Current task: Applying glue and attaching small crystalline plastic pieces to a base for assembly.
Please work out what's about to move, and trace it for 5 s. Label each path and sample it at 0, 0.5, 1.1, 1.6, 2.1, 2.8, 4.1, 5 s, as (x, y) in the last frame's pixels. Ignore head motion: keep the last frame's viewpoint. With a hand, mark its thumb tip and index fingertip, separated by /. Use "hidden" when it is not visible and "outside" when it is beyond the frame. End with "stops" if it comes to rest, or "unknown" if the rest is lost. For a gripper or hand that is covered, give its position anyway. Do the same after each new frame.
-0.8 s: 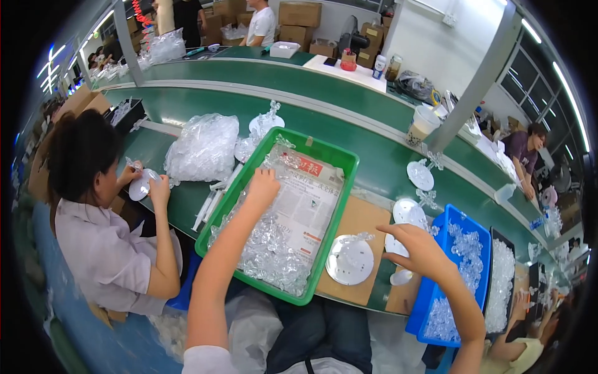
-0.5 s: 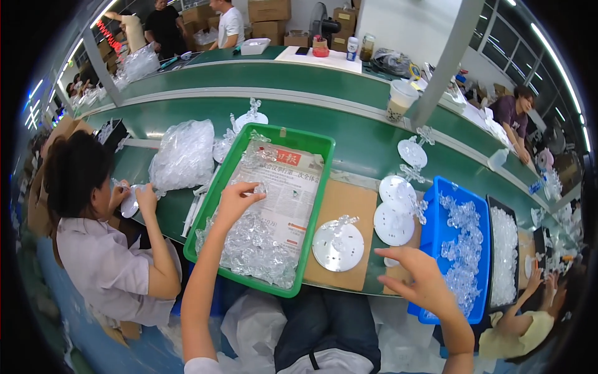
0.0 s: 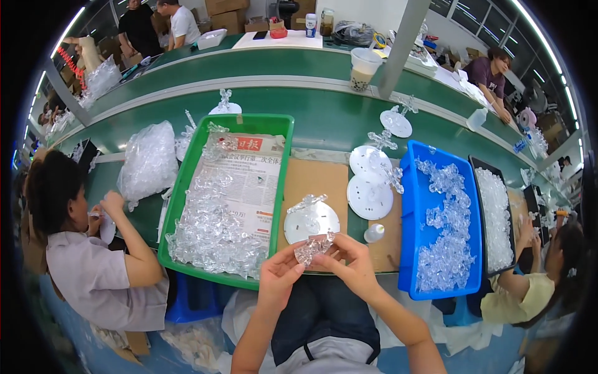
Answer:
clear plastic figurine piece: (314, 248) (330, 242) (311, 244) (305, 243) stops
small clear crystal piece: hidden hidden hidden hidden hidden (431, 218) (322, 247) (318, 247)
white round base with crystal cross: (225, 110) (225, 110) (225, 110) (225, 110) (324, 117) (323, 184) stops
white round base with crystal cross: (311, 223) (311, 223) (311, 223) (308, 235) (316, 235) stops
small glue bottle: (374, 233) (374, 233) (374, 233) (374, 233) (374, 233) (374, 233) (374, 233) (331, 286)
left hand: (302, 267)/(302, 241) (326, 274)/(318, 254) (333, 281)/(325, 261) (336, 279)/(322, 256) (335, 280)/(324, 258) (323, 275)/(316, 254) (311, 261)/(312, 245) (304, 260)/(306, 246)
right hand: (318, 261)/(315, 238) (332, 244)/(340, 238) (306, 245)/(317, 242) (314, 166)/(326, 159) (333, 98)/(330, 88) (436, 218)/(432, 211) (346, 256)/(355, 247) (326, 294)/(336, 282)

